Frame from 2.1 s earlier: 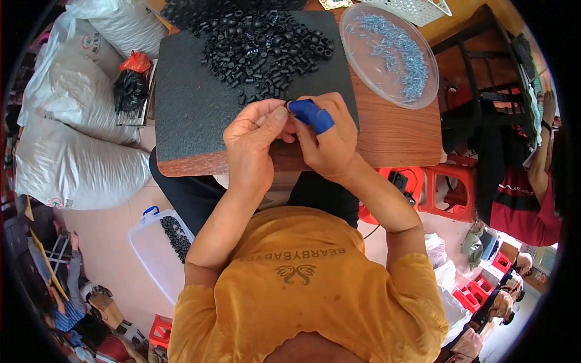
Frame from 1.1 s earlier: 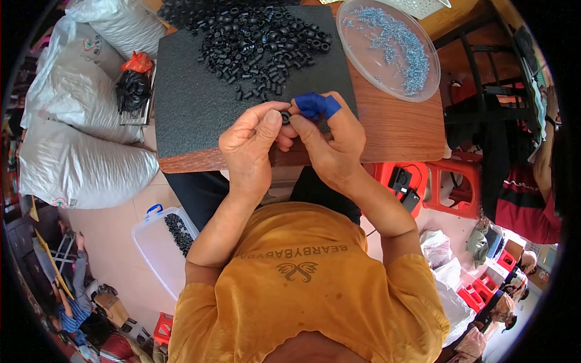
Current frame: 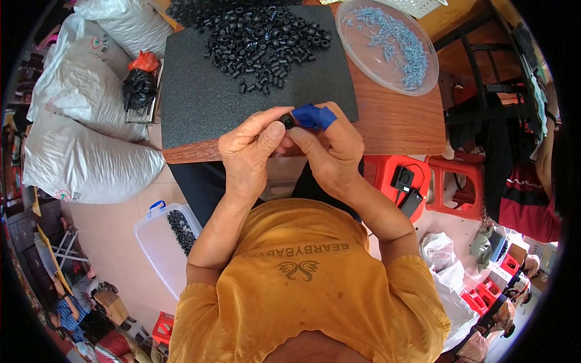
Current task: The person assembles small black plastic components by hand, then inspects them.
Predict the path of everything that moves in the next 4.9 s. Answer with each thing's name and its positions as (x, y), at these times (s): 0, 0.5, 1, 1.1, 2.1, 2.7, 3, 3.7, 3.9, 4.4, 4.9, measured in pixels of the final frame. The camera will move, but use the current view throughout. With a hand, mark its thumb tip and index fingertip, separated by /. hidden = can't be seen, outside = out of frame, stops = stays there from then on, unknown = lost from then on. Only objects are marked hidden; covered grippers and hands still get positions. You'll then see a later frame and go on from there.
round black plastic cap: (287, 121) (292, 116) (294, 115) (295, 117) (295, 122) (295, 112) (291, 114) (290, 124) (286, 126) (265, 130) (266, 125)
tiny bluish metal pin: hidden hidden hidden hidden hidden (316, 83) (291, 104) hidden hidden hidden hidden
left hand: (283, 126)/(286, 111) (291, 115)/(292, 109) (293, 115)/(294, 109) (294, 116)/(295, 110) (295, 125)/(292, 114) (289, 112)/(294, 109) (279, 111)/(291, 106) (280, 120)/(292, 115) (280, 127)/(289, 121) (260, 129)/(266, 125) (260, 125)/(268, 120)
right hand: (295, 137)/(298, 123) (327, 114)/(335, 105) (377, 47)/(379, 44) (379, 46)/(383, 44) (346, 36)/(345, 35) (321, 90)/(321, 78) (298, 111)/(301, 99) (301, 131)/(299, 120) (298, 136)/(296, 127) (286, 93)/(297, 85) (292, 97)/(296, 85)

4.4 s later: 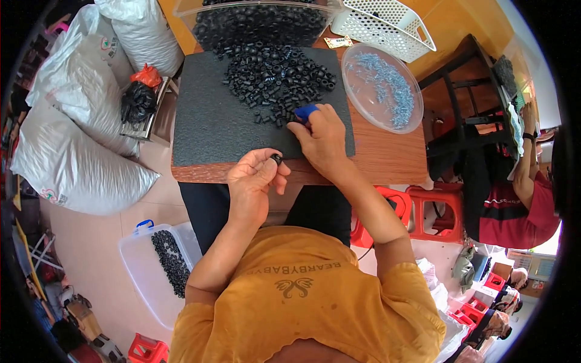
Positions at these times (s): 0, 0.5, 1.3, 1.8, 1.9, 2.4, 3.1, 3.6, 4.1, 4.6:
round black plastic cap: (276, 159) (277, 155) (280, 143) (282, 147) (281, 148) (281, 149) (294, 156) (296, 158) (294, 157) (299, 162)
small black plastic insert: hidden (300, 127) (291, 153) (291, 159) (291, 161) (296, 157) (303, 151) (305, 152) (307, 154) (306, 159)
left hand: (272, 157)/(277, 154) (273, 154)/(278, 149) (277, 143)/(281, 138) (282, 149)/(285, 144) (281, 150)/(284, 143) (286, 154)/(277, 141) (296, 162)/(297, 148) (299, 162)/(299, 152) (296, 161)/(299, 150) (299, 166)/(301, 153)
right hand: (293, 127)/(305, 121) (301, 132)/(306, 121) (295, 160)/(299, 148) (293, 164)/(296, 152) (294, 166)/(297, 152) (295, 154)/(297, 153) (307, 153)/(310, 149) (306, 161)/(309, 155) (314, 155)/(313, 147) (312, 162)/(312, 153)

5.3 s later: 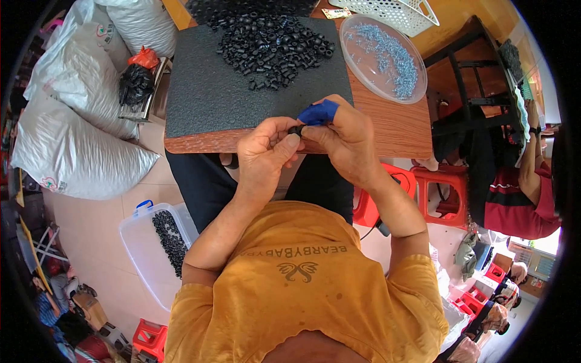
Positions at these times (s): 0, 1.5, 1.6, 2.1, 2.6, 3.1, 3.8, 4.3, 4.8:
round black plastic cap: (295, 132) (300, 125) (300, 125) (302, 121) (302, 129) (302, 136) (309, 137) (307, 142) (311, 131)
left hand: (297, 135)/(298, 124) (298, 128)/(302, 123) (298, 128)/(302, 124) (295, 123)/(299, 122) (294, 122)/(301, 123) (296, 134)/(308, 137) (304, 131)/(308, 129) (301, 130)/(308, 133) (306, 129)/(315, 130)
right hand: (308, 132)/(310, 123) (305, 132)/(306, 120) (305, 134)/(305, 122) (299, 143)/(312, 126) (300, 142)/(316, 138) (303, 148)/(320, 143) (309, 145)/(325, 142) (309, 151)/(326, 148) (317, 143)/(332, 140)

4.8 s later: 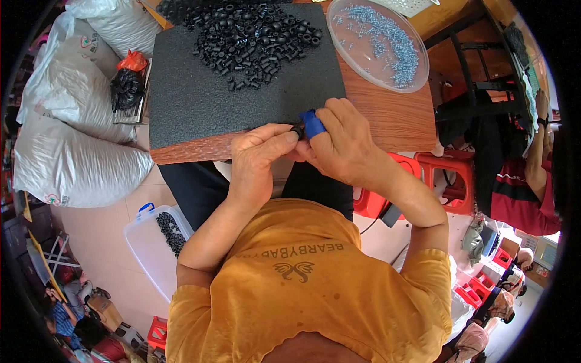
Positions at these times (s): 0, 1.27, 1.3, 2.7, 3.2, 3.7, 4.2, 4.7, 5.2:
round black plastic cap: (298, 132) (312, 136) (311, 138) (291, 121) (272, 112) (251, 102) (226, 109) (206, 129) (158, 185)
left hand: (291, 131)/(303, 131) (304, 133)/(314, 139) (303, 134)/(313, 141) (287, 115)/(295, 115) (289, 109)/(298, 104) (245, 97)/(260, 100) (214, 102)/(233, 101) (189, 124)/(213, 119) (141, 187)/(161, 174)
right hand: (305, 145)/(321, 141) (312, 145)/(332, 143) (311, 145)/(330, 144) (309, 123)/(312, 121) (299, 110)/(303, 106) (311, 118)/(315, 114) (323, 158)/(330, 148) (289, 200)/(299, 192) (274, 187)/(283, 181)

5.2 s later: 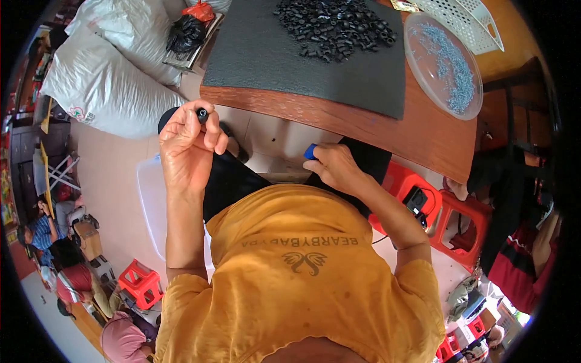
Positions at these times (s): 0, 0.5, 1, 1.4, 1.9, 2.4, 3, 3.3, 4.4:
round black plastic cap: (202, 114) (224, 156) hidden hidden hidden hidden hidden hidden hidden
small black plastic insert: hidden (277, 142) (277, 142) (277, 142) (277, 142) (277, 142) (277, 142) (267, 114) hidden
left hand: (185, 109)/(208, 105) (218, 152)/(225, 144) (255, 131)/(262, 129) (285, 152)/(287, 153) (286, 150)/(291, 153) (282, 149)/(284, 150) (260, 125)/(255, 123) (268, 115)/(259, 109) (196, 78)/(197, 78)
right hand: (307, 166)/(318, 163) (253, 168)/(253, 155) (284, 155)/(280, 148) (317, 156)/(316, 149) (318, 156)/(322, 150) (320, 159)/(321, 154) (328, 166)/(329, 161) (331, 166)/(331, 163) (303, 164)/(301, 158)

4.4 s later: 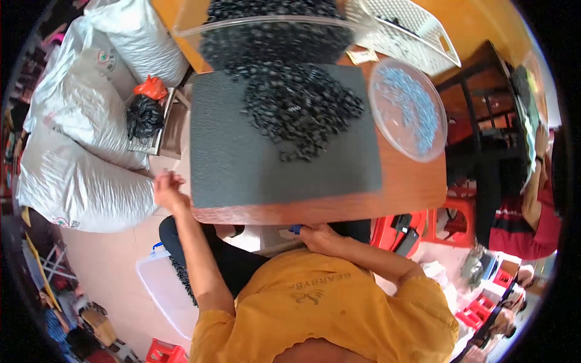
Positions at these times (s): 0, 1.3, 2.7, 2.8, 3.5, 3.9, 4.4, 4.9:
round black plastic cap: hidden hidden (322, 194) (324, 191) (316, 188) (317, 187) (329, 199) (330, 203)
left hand: (170, 173)/(171, 173) (330, 184)/(329, 181) (318, 195)/(322, 186) (320, 194)/(324, 185) (313, 189)/(318, 180) (314, 189)/(318, 179) (328, 202)/(329, 188) (331, 205)/(332, 193)
right hand: (297, 235)/(293, 229) (341, 199)/(346, 190) (336, 194)/(336, 180) (337, 200)/(339, 187) (323, 149)/(331, 148) (334, 158)/(337, 156) (339, 194)/(336, 185) (344, 199)/(342, 188)

